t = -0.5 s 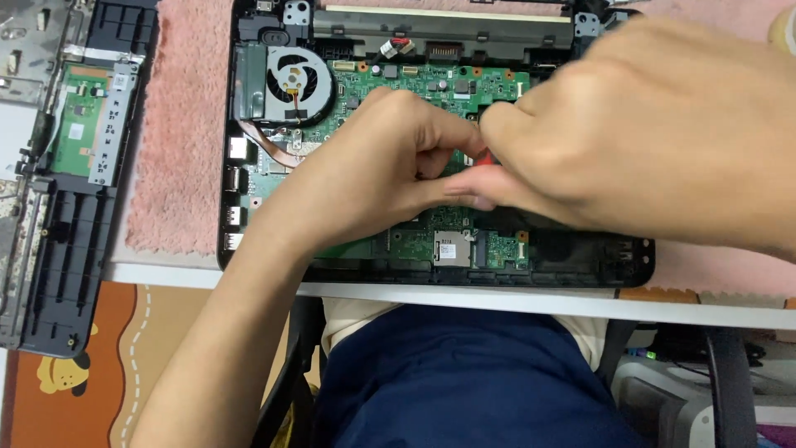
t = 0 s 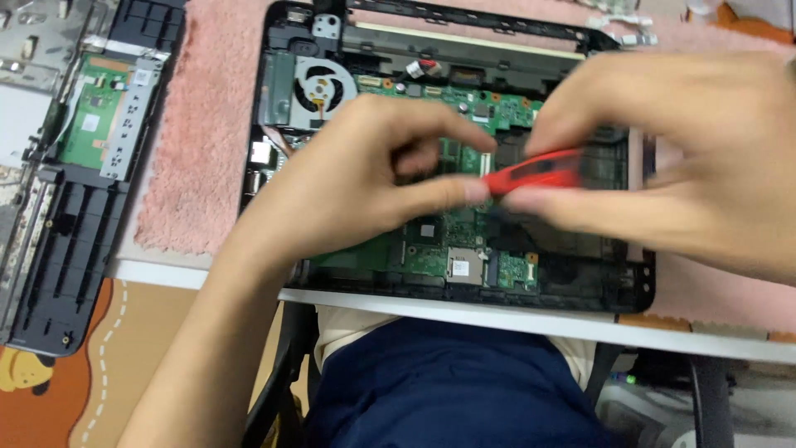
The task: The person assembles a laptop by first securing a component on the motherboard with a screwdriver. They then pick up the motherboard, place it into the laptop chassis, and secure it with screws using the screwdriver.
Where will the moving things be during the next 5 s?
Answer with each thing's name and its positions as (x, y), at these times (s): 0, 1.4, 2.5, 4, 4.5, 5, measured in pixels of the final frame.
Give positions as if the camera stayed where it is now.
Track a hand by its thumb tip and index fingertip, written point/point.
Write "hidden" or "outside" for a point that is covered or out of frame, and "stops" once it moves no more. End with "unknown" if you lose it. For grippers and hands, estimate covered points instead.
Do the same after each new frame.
red and black screwdriver: (532, 173) (528, 260) (604, 210) (618, 118) (653, 20) (609, 25)
left hand: (487, 193)/(494, 160) (399, 130)/(415, 95) (459, 144)/(478, 120) (403, 87)/(447, 92) (538, 108)/(542, 44) (528, 115)/(543, 52)
right hand: (526, 213)/(517, 174) (483, 241)/(493, 241) (533, 210)/(514, 189) (557, 118)/(565, 75) (620, 50)/outside (583, 46)/outside

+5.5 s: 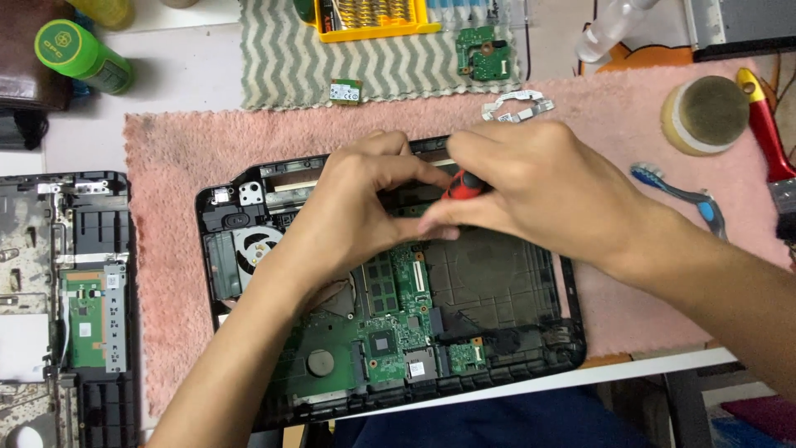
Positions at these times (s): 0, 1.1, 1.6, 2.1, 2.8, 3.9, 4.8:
red and black screwdriver: (464, 188) hidden hidden (449, 197) (449, 200) (450, 208) (648, 174)
left hand: (456, 238)/(447, 185) (460, 227)/(443, 219) (464, 222)/(436, 217) (461, 227)/(435, 212) (452, 230)/(451, 210) (460, 233)/(458, 211) (384, 145)/(426, 131)
right hand: (428, 233)/(488, 184) (427, 227)/(502, 187) (424, 220)/(517, 179) (502, 171)/(458, 167) (436, 259)/(488, 173) (444, 260)/(442, 164) (637, 194)/(665, 190)

